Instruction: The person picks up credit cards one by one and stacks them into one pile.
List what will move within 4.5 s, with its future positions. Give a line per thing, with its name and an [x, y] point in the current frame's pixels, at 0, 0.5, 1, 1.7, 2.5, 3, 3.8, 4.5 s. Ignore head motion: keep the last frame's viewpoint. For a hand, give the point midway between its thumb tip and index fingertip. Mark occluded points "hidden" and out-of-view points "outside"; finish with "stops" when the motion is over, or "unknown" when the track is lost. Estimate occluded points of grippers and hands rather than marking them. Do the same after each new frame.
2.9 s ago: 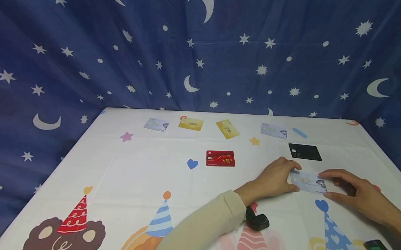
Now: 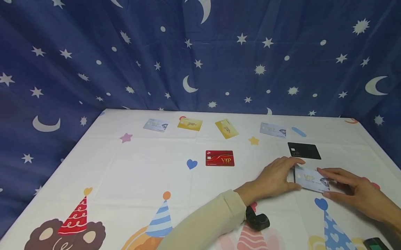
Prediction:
light blue VIP card: [312, 179] [313, 174] [312, 171] [300, 161] [265, 154] [246, 151] [224, 154] [219, 156]
left hand: [303, 175] [301, 168] [299, 166] [287, 155] [253, 150] [233, 146] [213, 151] [208, 154]
right hand: [319, 184] [322, 179] [324, 176] [312, 166] [276, 158] [257, 155] [234, 157] [228, 158]

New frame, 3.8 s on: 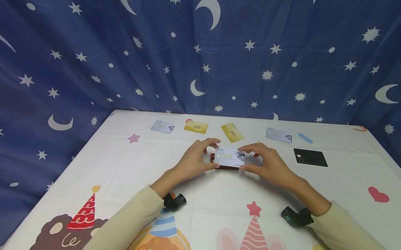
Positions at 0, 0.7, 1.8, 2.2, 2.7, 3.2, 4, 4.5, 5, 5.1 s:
left hand: [218, 154] [214, 157] [214, 159] [214, 159] [214, 160] [214, 160] [214, 160] [217, 157] [251, 154] [260, 156]
right hand: [239, 161] [234, 162] [234, 163] [234, 163] [234, 163] [234, 163] [234, 163] [240, 156] [269, 150] [276, 150]

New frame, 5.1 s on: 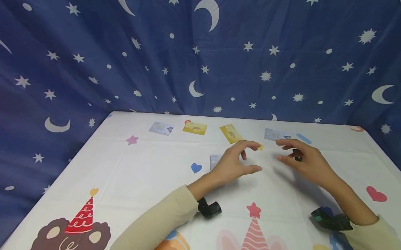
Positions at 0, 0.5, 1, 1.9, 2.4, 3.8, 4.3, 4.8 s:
left hand: [259, 157] [284, 161] [293, 158] stops
right hand: [276, 150] [308, 154] [318, 155] [322, 161] [319, 161] [314, 160] [314, 162] [313, 163]

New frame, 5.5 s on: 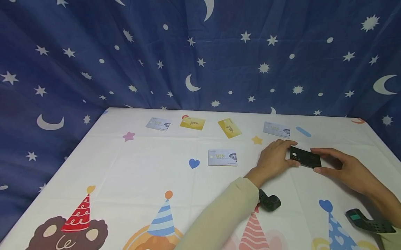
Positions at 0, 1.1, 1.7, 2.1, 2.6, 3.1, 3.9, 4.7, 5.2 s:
black VIP card: [305, 158] [307, 156] [308, 154] [306, 154] [297, 153] [282, 150] [245, 148] [224, 152] [222, 155]
left hand: [298, 153] [298, 150] [299, 151] [296, 152] [285, 150] [269, 147] [233, 147] [213, 152] [211, 155]
right hand: [313, 159] [314, 157] [318, 157] [318, 156] [309, 156] [293, 152] [256, 149] [233, 154] [230, 157]

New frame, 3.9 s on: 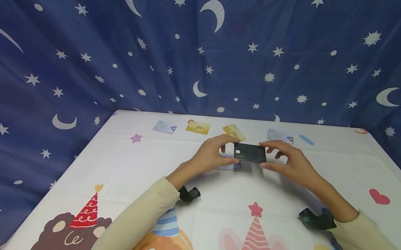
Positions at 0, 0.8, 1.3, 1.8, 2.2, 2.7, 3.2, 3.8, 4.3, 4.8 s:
black VIP card: [250, 153] [229, 156] [227, 159] stops
left hand: [238, 151] [219, 156] [216, 158] [216, 160] [217, 161] [217, 160] [217, 160] [217, 160] [217, 159] [220, 155]
right hand: [260, 155] [238, 158] [235, 161] [235, 163] [235, 163] [235, 163] [236, 163] [236, 163] [236, 164] [241, 157]

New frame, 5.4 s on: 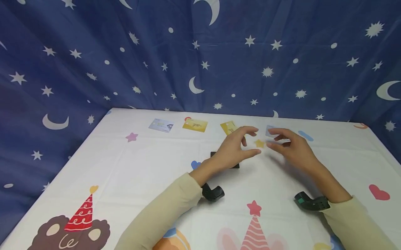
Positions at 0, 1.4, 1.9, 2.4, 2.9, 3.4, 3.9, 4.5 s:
left hand: [257, 140] [274, 135] [270, 135] stops
right hand: [267, 137] [288, 133] [287, 132] [287, 135] [287, 137] [286, 138] [286, 139] [289, 136]

